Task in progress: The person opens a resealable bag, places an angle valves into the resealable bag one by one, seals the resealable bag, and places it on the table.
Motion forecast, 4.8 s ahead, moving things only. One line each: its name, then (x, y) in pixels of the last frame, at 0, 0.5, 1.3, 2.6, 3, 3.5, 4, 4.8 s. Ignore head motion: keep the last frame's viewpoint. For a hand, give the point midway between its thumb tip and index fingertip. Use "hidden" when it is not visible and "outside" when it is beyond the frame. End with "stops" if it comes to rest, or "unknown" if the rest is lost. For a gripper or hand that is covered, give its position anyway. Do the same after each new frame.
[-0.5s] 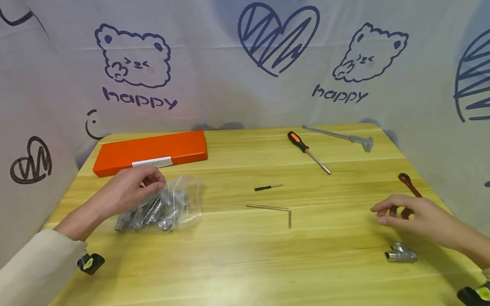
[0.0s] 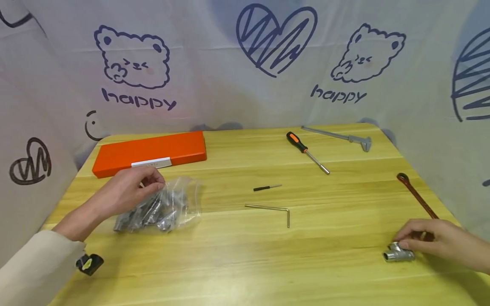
clear resealable bag of valves: (160, 207) (159, 206) (158, 206) (157, 208) (165, 209) (157, 201) (163, 177) (178, 184)
silver angle valve: (399, 252) (364, 226) (221, 186) hidden hidden hidden hidden hidden
left hand: (168, 186) (166, 186) (165, 186) (173, 185) (197, 180) (179, 168) (124, 144) (128, 159)
right hand: (389, 238) (362, 217) (227, 183) (179, 219) (180, 235) (191, 219) (204, 154) (215, 149)

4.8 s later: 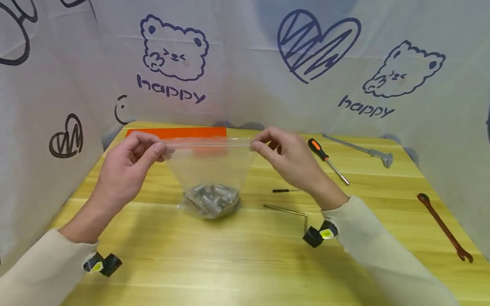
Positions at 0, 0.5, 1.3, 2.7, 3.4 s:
clear resealable bag of valves: (211, 177) (210, 176) (209, 184) (211, 179) (204, 197)
left hand: (166, 147) (175, 148) (175, 151) (174, 150) (157, 160)
right hand: (250, 147) (250, 145) (178, 151) (258, 152) (250, 161)

